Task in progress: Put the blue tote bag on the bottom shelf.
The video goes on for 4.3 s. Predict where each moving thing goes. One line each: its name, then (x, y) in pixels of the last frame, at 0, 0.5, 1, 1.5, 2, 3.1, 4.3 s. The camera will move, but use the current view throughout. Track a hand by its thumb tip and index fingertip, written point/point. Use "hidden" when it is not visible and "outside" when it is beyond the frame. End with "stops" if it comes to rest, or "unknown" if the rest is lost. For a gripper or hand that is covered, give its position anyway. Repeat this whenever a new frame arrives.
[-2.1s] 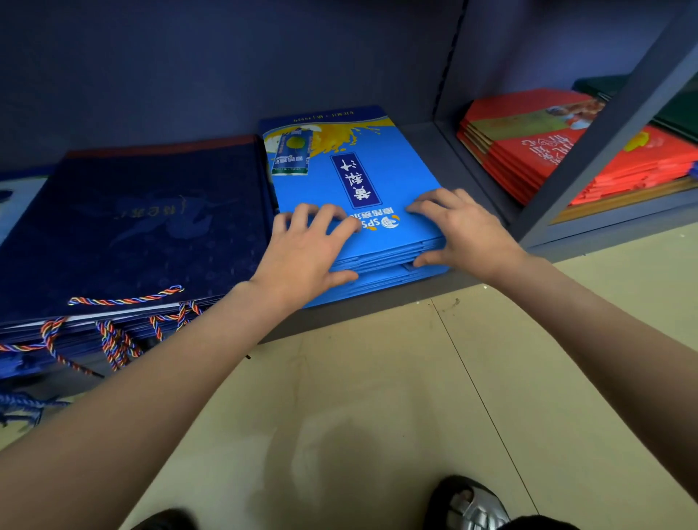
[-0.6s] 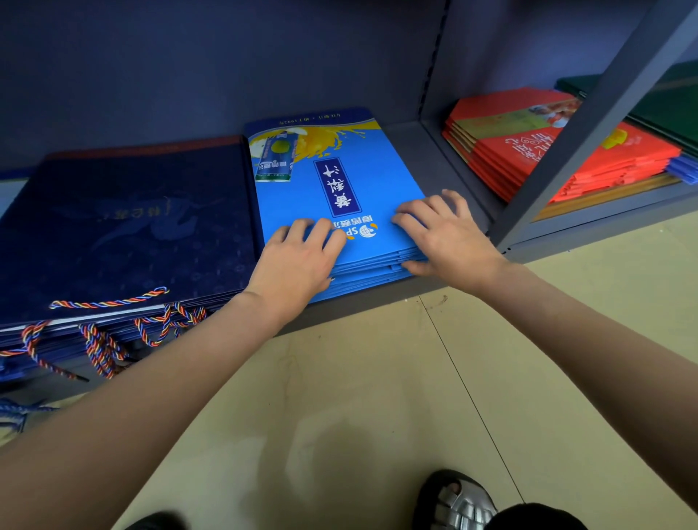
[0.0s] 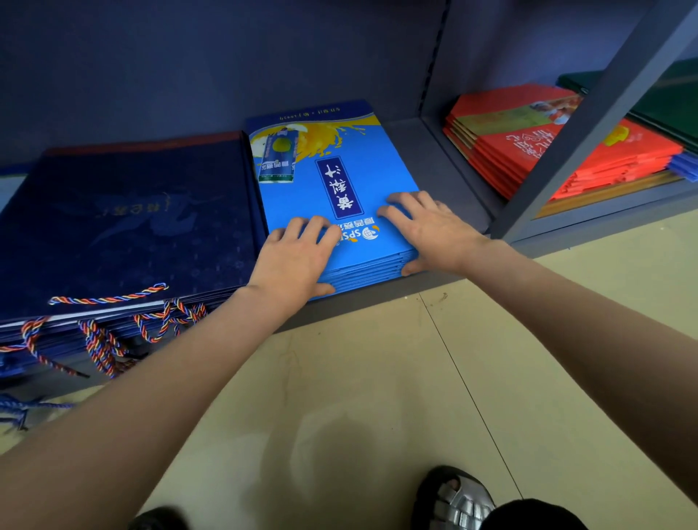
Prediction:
left hand: (340, 280)/(337, 224) (335, 273)/(324, 226) (321, 285)/(313, 240) (321, 282)/(312, 240) (322, 287)/(313, 242) (322, 286)/(313, 241) (327, 282)/(318, 238)
right hand: (400, 271)/(378, 207) (402, 261)/(387, 208) (405, 272)/(400, 218) (399, 261)/(386, 206) (409, 267)/(394, 215) (401, 265)/(397, 212) (393, 267)/(389, 196)

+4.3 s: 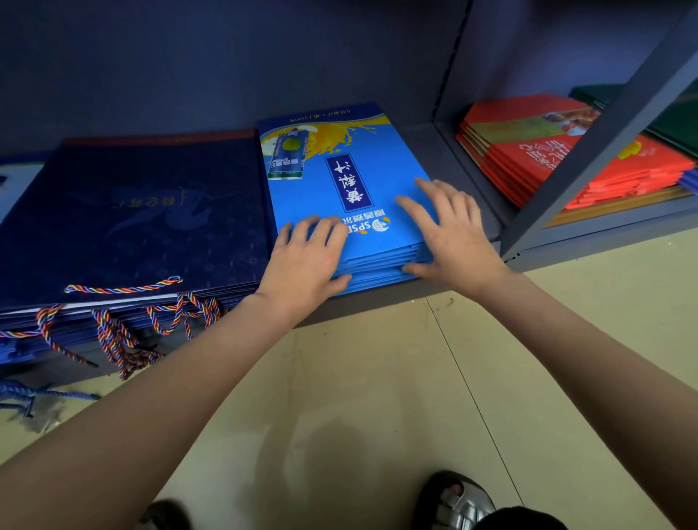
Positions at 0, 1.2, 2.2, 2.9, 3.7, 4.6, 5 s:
left hand: (338, 282)/(331, 238) (333, 294)/(332, 242) (341, 282)/(341, 225) (340, 284)/(340, 233) (327, 290)/(339, 224) (319, 300)/(287, 236) (302, 287)/(281, 222)
right hand: (404, 270)/(403, 199) (394, 339)/(381, 279) (371, 339)/(347, 306) (405, 274)/(406, 246) (428, 272)/(411, 210) (421, 276)/(412, 198) (439, 265)/(411, 202)

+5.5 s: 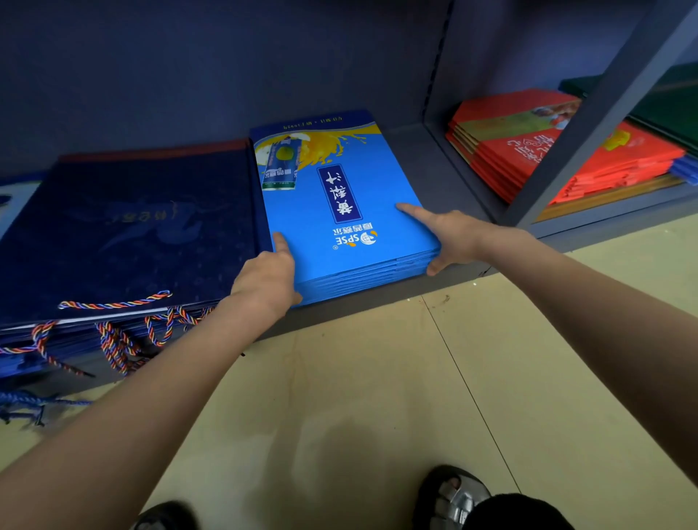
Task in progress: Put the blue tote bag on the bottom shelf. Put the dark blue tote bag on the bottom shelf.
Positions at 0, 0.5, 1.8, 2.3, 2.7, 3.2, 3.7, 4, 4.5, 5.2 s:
stack of bright blue juice tote bags: (338, 197) (337, 199) (364, 195) (367, 193) (369, 188) (368, 190) (365, 188) (359, 186) stops
stack of dark navy tote bags with striped cords: (137, 234) (137, 234) (137, 234) (137, 234) (137, 234) (137, 234) (137, 234) (137, 234) (127, 233) (152, 232)
left hand: (293, 294)/(275, 229) (293, 305)/(268, 231) (300, 287)/(302, 218) (318, 293)/(312, 216) (333, 291)/(320, 205) (338, 276)/(332, 218) (319, 290)/(323, 235) (237, 293)/(239, 256) (85, 333)/(29, 265) (112, 341)/(67, 264)
right hand: (428, 273)/(399, 201) (426, 277)/(395, 200) (450, 276)/(427, 199) (455, 268)/(425, 190) (480, 259)/(446, 185) (464, 248)/(441, 211) (387, 272)/(369, 230) (298, 299)/(287, 250) (225, 299)/(217, 246) (249, 302)/(229, 231)

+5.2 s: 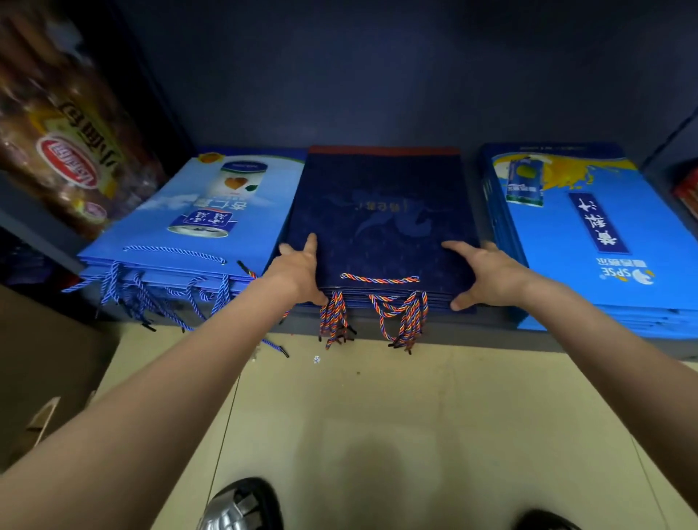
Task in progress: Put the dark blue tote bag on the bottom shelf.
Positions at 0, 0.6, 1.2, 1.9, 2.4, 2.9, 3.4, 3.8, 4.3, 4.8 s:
stack of dark navy tote bags with striped cords: (381, 221) (384, 214) (382, 222) (383, 223) (394, 222) (395, 222) (394, 223) (395, 221) (394, 222) (396, 209)
left hand: (328, 303)/(309, 230) (312, 300)/(304, 227) (307, 299)/(305, 231) (296, 297)/(305, 231) (312, 300)/(312, 235) (311, 308)/(315, 225) (324, 313)/(315, 227) (321, 313)/(315, 225) (364, 283)/(360, 242) (376, 246)/(361, 232)
right hand: (448, 307)/(441, 237) (472, 273)/(445, 216) (464, 312)/(435, 239) (455, 291)/(437, 229) (471, 299)/(449, 237) (477, 315)/(460, 224) (470, 311)/(459, 230) (471, 316)/(466, 233) (428, 316)/(431, 311) (425, 284)/(428, 282)

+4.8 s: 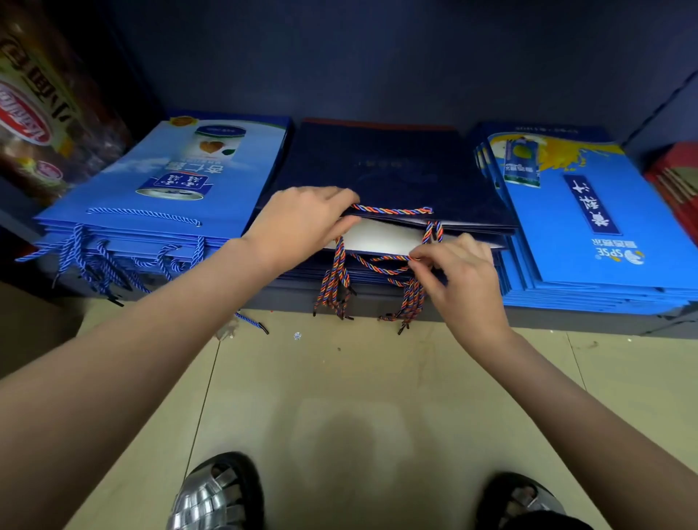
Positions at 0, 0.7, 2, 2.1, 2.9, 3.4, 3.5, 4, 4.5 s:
stack of dark navy tote bags with striped cords: (383, 180) (386, 173) (378, 194) stops
left hand: (362, 218)/(346, 204) (366, 198)/(354, 185) (354, 250)/(346, 231) (353, 250)/(347, 229) (355, 250)/(347, 232) (315, 277)/(301, 230) (299, 291)/(287, 249) (303, 269)/(288, 269) (320, 305)/(309, 311)
right hand: (410, 257)/(413, 257) (423, 222)/(429, 219) (389, 270)/(395, 220) (390, 265)/(395, 222) (391, 259)/(385, 217) (412, 285)/(417, 252) (408, 286)/(416, 254) (398, 285)/(407, 258) (360, 267)/(364, 236)

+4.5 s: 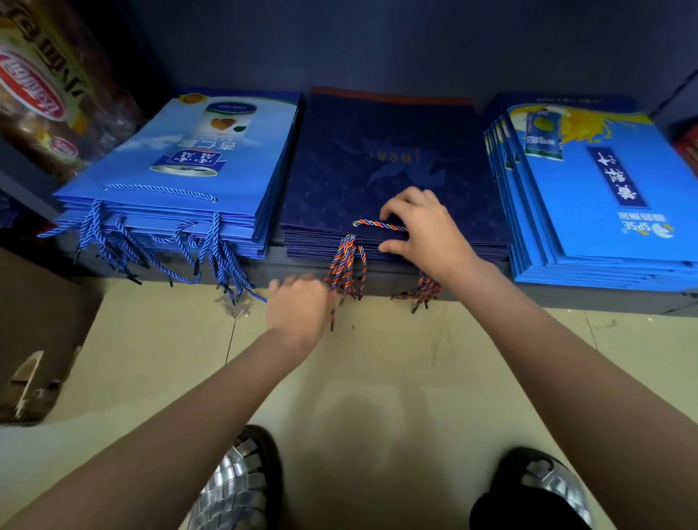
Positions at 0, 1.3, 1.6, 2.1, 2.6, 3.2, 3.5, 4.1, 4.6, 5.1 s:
left hand: (336, 282)/(324, 289) (359, 266)/(327, 260) (381, 264)/(388, 198) (381, 239)/(386, 186) (370, 239)/(370, 201) (371, 267)/(377, 210) (374, 258)/(381, 203) (360, 264)/(328, 266) (317, 305)/(311, 295) (166, 217)/(167, 185)
right hand: (376, 243)/(380, 212) (432, 298)/(456, 298) (418, 283)/(429, 214) (421, 254)/(434, 202) (427, 242)/(440, 204) (441, 285)/(467, 274) (419, 271)/(438, 275) (405, 264)/(441, 273) (408, 303)/(423, 297) (240, 236)/(247, 190)

